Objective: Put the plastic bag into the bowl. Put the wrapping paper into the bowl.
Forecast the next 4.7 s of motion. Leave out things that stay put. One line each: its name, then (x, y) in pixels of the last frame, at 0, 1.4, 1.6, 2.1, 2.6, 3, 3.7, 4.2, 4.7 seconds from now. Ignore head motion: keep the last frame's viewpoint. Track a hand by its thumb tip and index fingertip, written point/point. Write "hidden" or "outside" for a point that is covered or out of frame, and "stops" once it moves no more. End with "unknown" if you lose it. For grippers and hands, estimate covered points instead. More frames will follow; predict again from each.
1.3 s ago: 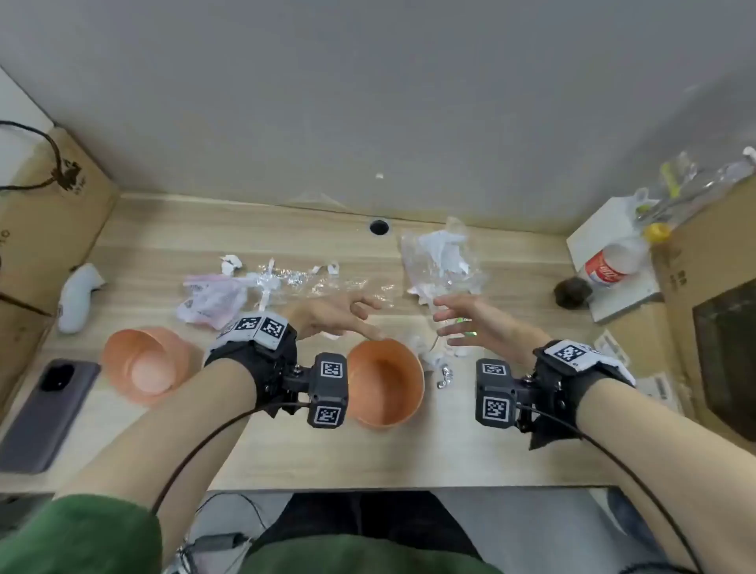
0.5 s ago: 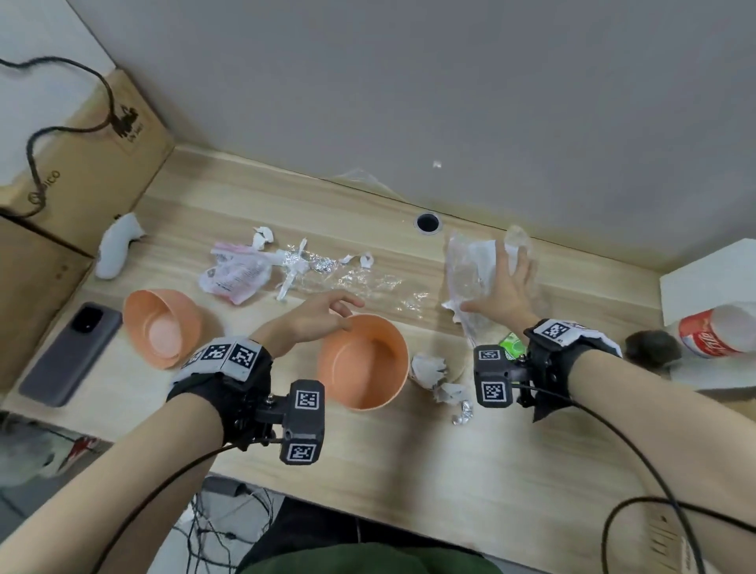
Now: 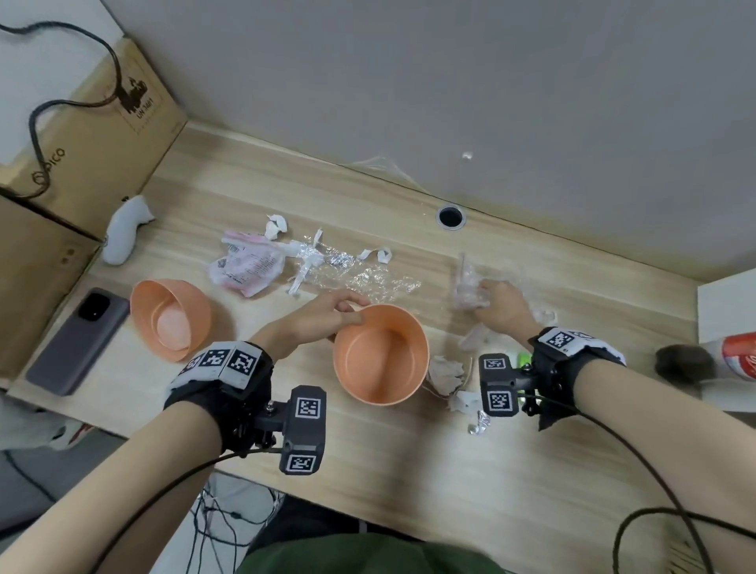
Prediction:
orange bowl: (380, 354) (333, 364) (332, 362) (305, 356) (274, 343) (273, 343) (290, 341) (292, 343) (282, 334)
translucent plastic bag: (487, 296) (332, 368) (340, 368) (315, 363) (296, 354) stops
clear crinkled plastic film: (366, 277) (366, 277) (366, 277) (366, 277) (360, 273) (362, 273) (331, 282) (308, 351) (300, 351)
left hand: (366, 316)/(371, 304) (320, 333)/(330, 322) (317, 340)/(330, 318) (285, 335)/(304, 310) (250, 333)/(271, 301) (245, 335)/(268, 301) (265, 337)/(283, 305) (263, 341)/(280, 310) (260, 331)/(273, 303)
right hand: (479, 307)/(479, 292) (324, 354)/(309, 333) (330, 357)/(313, 337) (306, 339)/(289, 338) (366, 277)/(401, 269) (338, 290)/(393, 265) (323, 294)/(318, 290) (295, 377)/(294, 366) (296, 359)/(264, 322)

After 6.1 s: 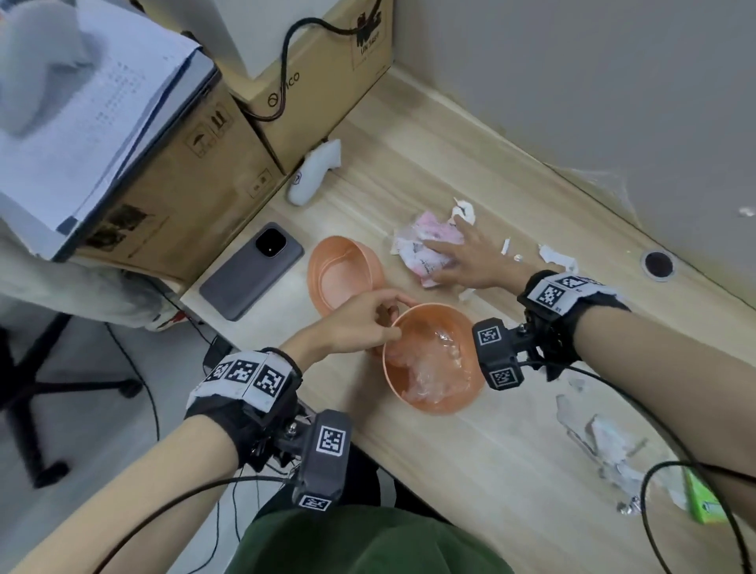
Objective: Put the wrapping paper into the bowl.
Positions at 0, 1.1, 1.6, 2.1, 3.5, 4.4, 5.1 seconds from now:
orange bowl: (433, 357) (502, 367) (500, 370) (503, 370) (453, 350) (408, 331) (438, 343)
pink and white wrapping paper: (425, 247) (506, 348) (466, 350) (538, 383) stops
small crumpled tissue scrap: (463, 212) (463, 212) (463, 212) (463, 212) (463, 212) (401, 230) (489, 256)
left hand: (396, 333)/(418, 308) (480, 342)/(493, 321) (483, 348)/(482, 331) (475, 351)/(485, 328) (428, 325)/(438, 303) (374, 312)/(387, 291) (414, 324)/(419, 299)
right hand: (430, 278)/(427, 240) (553, 394)/(521, 347) (477, 392)/(468, 347) (551, 359)/(566, 330) (472, 287)/(459, 282) (411, 262)/(391, 235) (493, 263)/(494, 266)

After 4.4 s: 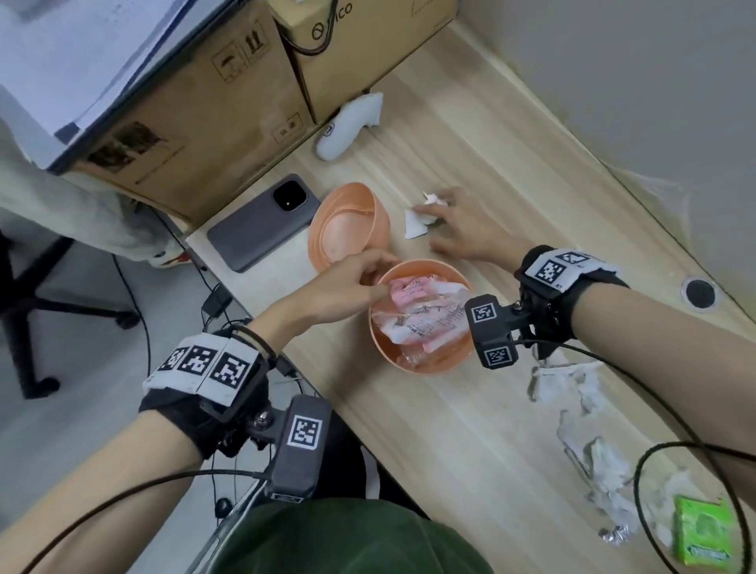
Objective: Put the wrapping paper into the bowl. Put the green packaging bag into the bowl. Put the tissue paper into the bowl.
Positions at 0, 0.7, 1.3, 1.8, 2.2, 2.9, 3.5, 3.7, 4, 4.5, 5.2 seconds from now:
orange bowl: (422, 316) (452, 335) (507, 344) (562, 381) (569, 386) (553, 395) (546, 394) (544, 387) (542, 381) (540, 376) (537, 371)
green packaging bag: (704, 531) (704, 531) (704, 531) (702, 515) (677, 480) (534, 384) (526, 375) (529, 344) stops
small crumpled tissue scrap: (430, 207) (523, 252) (573, 356) (573, 356) (573, 356) hidden hidden hidden hidden hidden hidden
crumpled white tissue wad: (607, 466) (607, 466) (607, 466) (607, 466) (607, 466) (607, 466) (607, 466) (607, 466) (607, 466) (587, 429) (643, 441)
left hand: (389, 289)/(407, 270) (430, 310)/(440, 284) (499, 304)/(511, 292) (565, 340)/(571, 333) (575, 347)/(578, 338) (535, 364)/(551, 350) (523, 368)/(536, 345) (522, 359)/(532, 336) (527, 348)/(533, 331) (526, 343)/(530, 327) (525, 339)/(521, 320)
right hand: (435, 243)/(419, 211) (528, 260)/(528, 263) (647, 358)/(639, 335) (647, 503)/(723, 504) (650, 481)/(690, 476) (546, 421)/(559, 378) (579, 435)/(552, 391) (663, 455)/(640, 424) (641, 543)/(665, 540) (618, 476)/(662, 437) (648, 462)/(652, 455)

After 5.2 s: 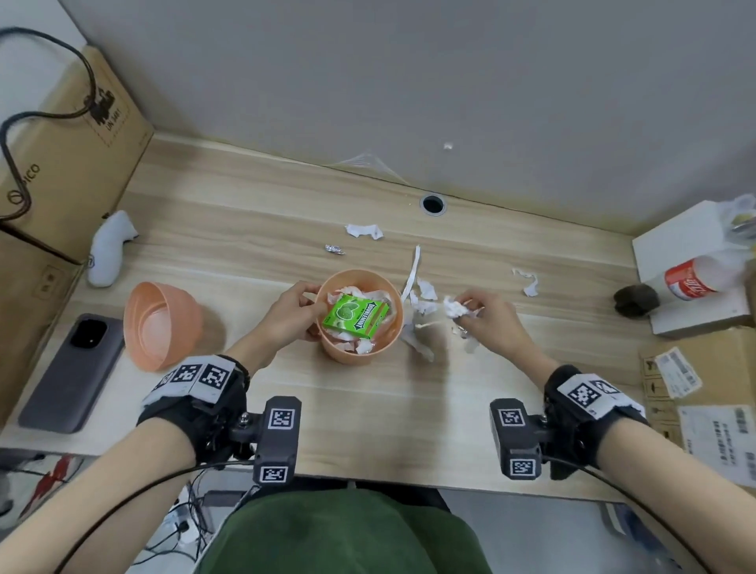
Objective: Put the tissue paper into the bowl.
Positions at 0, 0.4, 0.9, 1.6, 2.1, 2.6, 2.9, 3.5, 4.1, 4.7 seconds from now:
orange bowl: (359, 316) (367, 323) (363, 321) (361, 303) (368, 281) (368, 279) (359, 278) (346, 288) (348, 306) (352, 316)
crumpled white tissue wad: (454, 309) (385, 295) (384, 300) (376, 293) (376, 293) (376, 293) (376, 293) (376, 293) (376, 293) hidden
long torn tissue strip: (415, 288) (415, 288) (415, 288) (415, 288) (415, 288) (415, 288) (421, 271) (415, 321) (419, 272) (329, 303)
left hand: (331, 301)/(327, 293) (342, 324)/(339, 300) (335, 320)/(332, 289) (329, 287)/(329, 269) (337, 272)/(341, 249) (335, 274)/(341, 248) (325, 279)/(331, 252) (312, 291)/(313, 265) (311, 309)/(316, 282) (322, 319)/(319, 292)
right hand: (456, 317)/(453, 311) (398, 303)/(386, 294) (392, 311)/(357, 284) (491, 346)/(498, 337) (511, 302)/(530, 280) (443, 282)/(445, 262) (440, 275)/(435, 252) (415, 340)/(404, 310) (433, 259)/(418, 259) (375, 306)/(352, 285)

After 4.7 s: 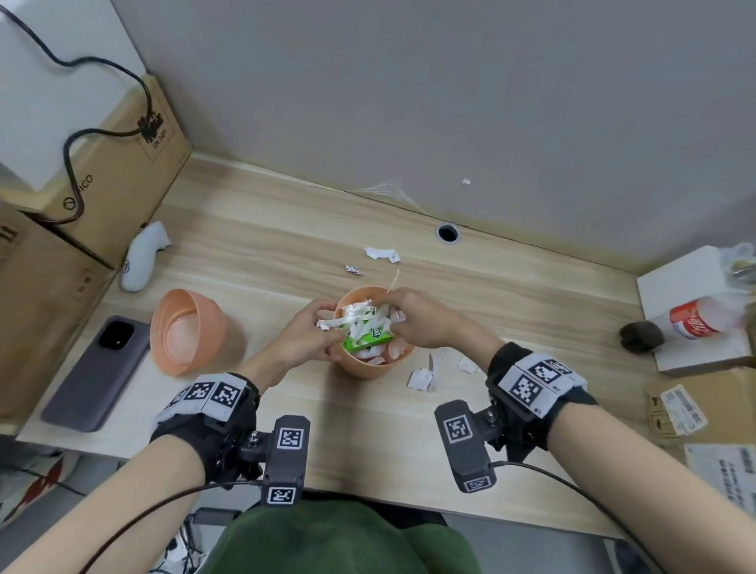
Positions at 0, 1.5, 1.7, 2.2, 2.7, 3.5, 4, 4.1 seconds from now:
orange bowl: (372, 334) (363, 335) (354, 333) (327, 327) (322, 329) (342, 341) (349, 343) (349, 342)
long torn tissue strip: (358, 318) (332, 314) (332, 314) (332, 314) (332, 314) (332, 314) hidden hidden
flat torn tissue pieces: (422, 378) (422, 378) (430, 375) (408, 377) (404, 378) (420, 371) (356, 331) (350, 330)
left hand: (344, 335)/(341, 309) (326, 331)/(329, 304) (320, 328)/(322, 302) (295, 328)/(296, 303) (287, 329)/(288, 306) (295, 338)/(308, 323) (312, 327)/(321, 317) (316, 330)/(320, 317)
right hand: (396, 325)/(373, 304) (470, 354)/(472, 342) (457, 368)/(466, 356) (420, 330)/(421, 308) (400, 406)/(394, 350) (425, 376)/(412, 374) (363, 345)/(348, 325) (372, 331)/(356, 316)

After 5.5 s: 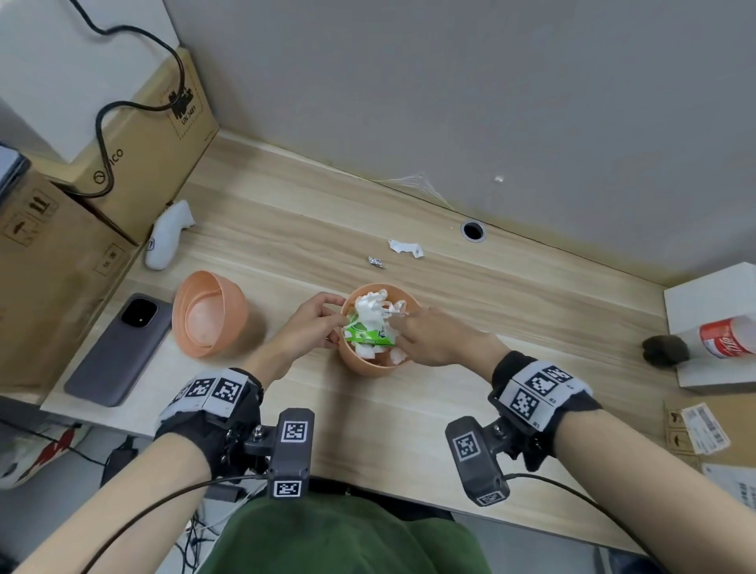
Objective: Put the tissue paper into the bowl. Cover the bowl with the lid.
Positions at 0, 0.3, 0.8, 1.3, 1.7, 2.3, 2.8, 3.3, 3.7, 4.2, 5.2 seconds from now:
orange bowl: (378, 330) (377, 332) (345, 309) (338, 296) (337, 298) (358, 312) (416, 322) (422, 345) (416, 339) (409, 350) (409, 350)
orange domed lid: (209, 312) (209, 312) (209, 312) (209, 312) (209, 312) (209, 312) (209, 312) (209, 312) (206, 307) (308, 254) (462, 297)
flat torn tissue pieces: (376, 314) (351, 295) (351, 295) (351, 295) (351, 295) (351, 295) (351, 295) (351, 295) (351, 295) (351, 295) hidden
short white tissue scrap: (405, 247) (405, 247) (405, 247) (397, 241) (391, 240) (368, 234) (472, 379) (472, 379) (472, 379) (472, 379) hidden
left hand: (348, 319)/(348, 305) (344, 318)/(346, 301) (311, 295)/(319, 277) (307, 284)/(310, 273) (303, 289)/(308, 277) (320, 300)/(325, 296) (376, 299)/(377, 293) (349, 282)/(346, 276) (256, 302)/(211, 288) (310, 243)/(309, 235) (464, 232)/(482, 265)
right hand: (400, 336)/(401, 338) (413, 316)/(392, 319) (420, 328)/(415, 324) (384, 255)/(412, 230) (372, 279)/(370, 279) (385, 252)/(385, 248) (465, 285)/(460, 272) (452, 328)/(452, 329) (445, 337)/(446, 330) (437, 336)/(442, 329) (480, 325)/(489, 244)

